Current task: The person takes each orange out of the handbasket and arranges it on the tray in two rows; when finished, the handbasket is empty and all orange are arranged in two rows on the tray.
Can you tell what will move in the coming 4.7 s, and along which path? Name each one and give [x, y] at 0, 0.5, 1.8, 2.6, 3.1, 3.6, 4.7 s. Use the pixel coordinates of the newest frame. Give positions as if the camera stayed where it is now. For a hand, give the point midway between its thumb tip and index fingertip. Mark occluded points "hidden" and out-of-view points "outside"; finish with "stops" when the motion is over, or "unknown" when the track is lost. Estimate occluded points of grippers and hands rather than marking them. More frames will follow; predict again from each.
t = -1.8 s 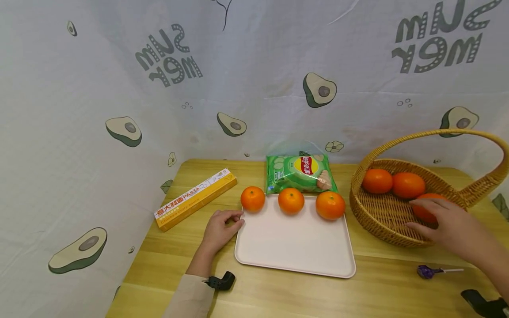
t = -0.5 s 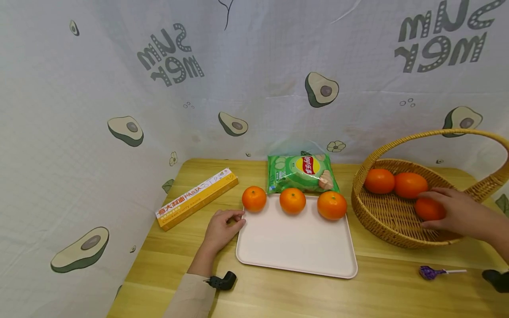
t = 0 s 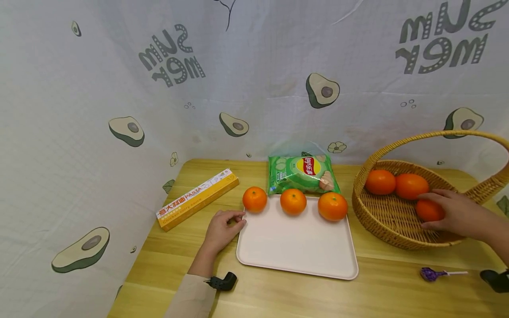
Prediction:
orange: [430, 208] [431, 208] [414, 205] [381, 208] [354, 217] [329, 225] [284, 238]
right hand: [436, 215] [441, 214] [418, 209] [389, 213] [362, 223] [338, 228] [293, 240]

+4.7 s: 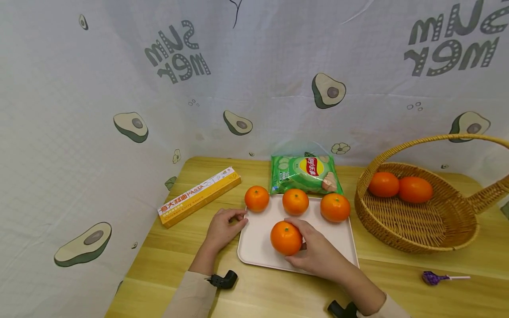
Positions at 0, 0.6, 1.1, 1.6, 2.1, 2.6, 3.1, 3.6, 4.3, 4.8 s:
orange: [286, 238] [266, 243] [253, 246] stops
right hand: [295, 241] [274, 245] [262, 249] [257, 249] [257, 248] [261, 247] [280, 245] [310, 239] [356, 227] [386, 208]

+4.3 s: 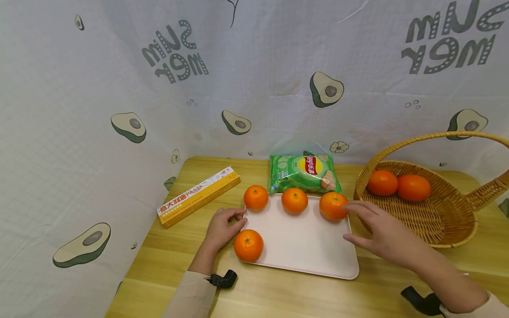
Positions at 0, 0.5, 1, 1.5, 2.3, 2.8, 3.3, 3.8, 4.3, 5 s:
orange: [383, 183] [383, 183] [383, 183] [381, 182] [381, 182] [380, 181] [381, 182] [385, 182] [388, 192] [391, 200]
right hand: [355, 225] [384, 206] [399, 185] [392, 175] [388, 177] [386, 176] [386, 178] [391, 181] [393, 193] [396, 202]

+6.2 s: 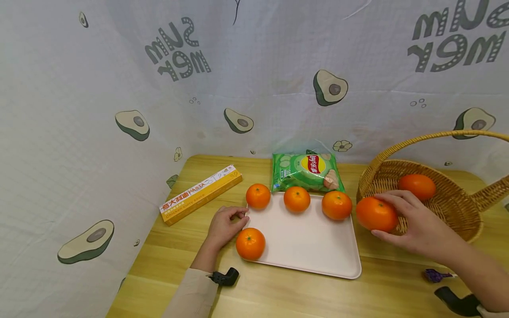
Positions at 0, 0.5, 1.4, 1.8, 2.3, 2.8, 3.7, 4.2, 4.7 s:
orange: [377, 215] [356, 221] [322, 237] [309, 246] [299, 251] [293, 251] stops
right hand: [386, 219] [364, 228] [329, 243] [316, 249] [305, 254] [299, 256] [305, 252] [325, 237] [352, 223]

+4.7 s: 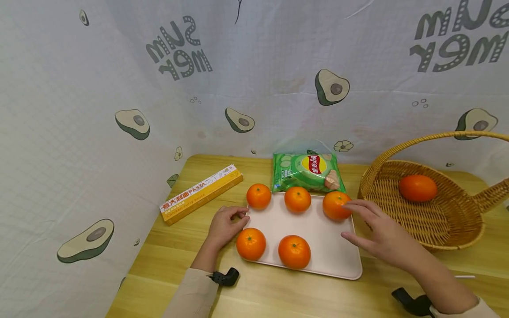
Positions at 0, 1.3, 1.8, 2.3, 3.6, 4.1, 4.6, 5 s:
right hand: [353, 224] [411, 197] [424, 190] [430, 184] [427, 182] [429, 184] stops

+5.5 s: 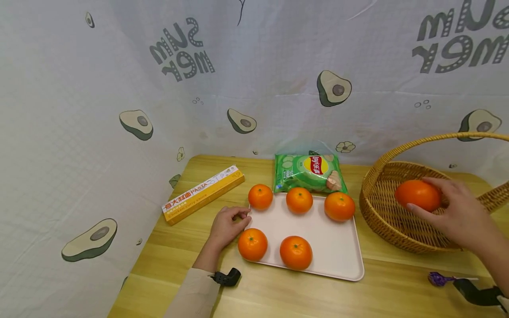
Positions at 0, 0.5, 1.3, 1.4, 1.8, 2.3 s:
orange: [418, 196] [409, 205] [374, 233] [371, 235] [360, 245] hidden
right hand: [429, 194] [414, 207] [373, 236] [370, 239] [360, 245] unknown

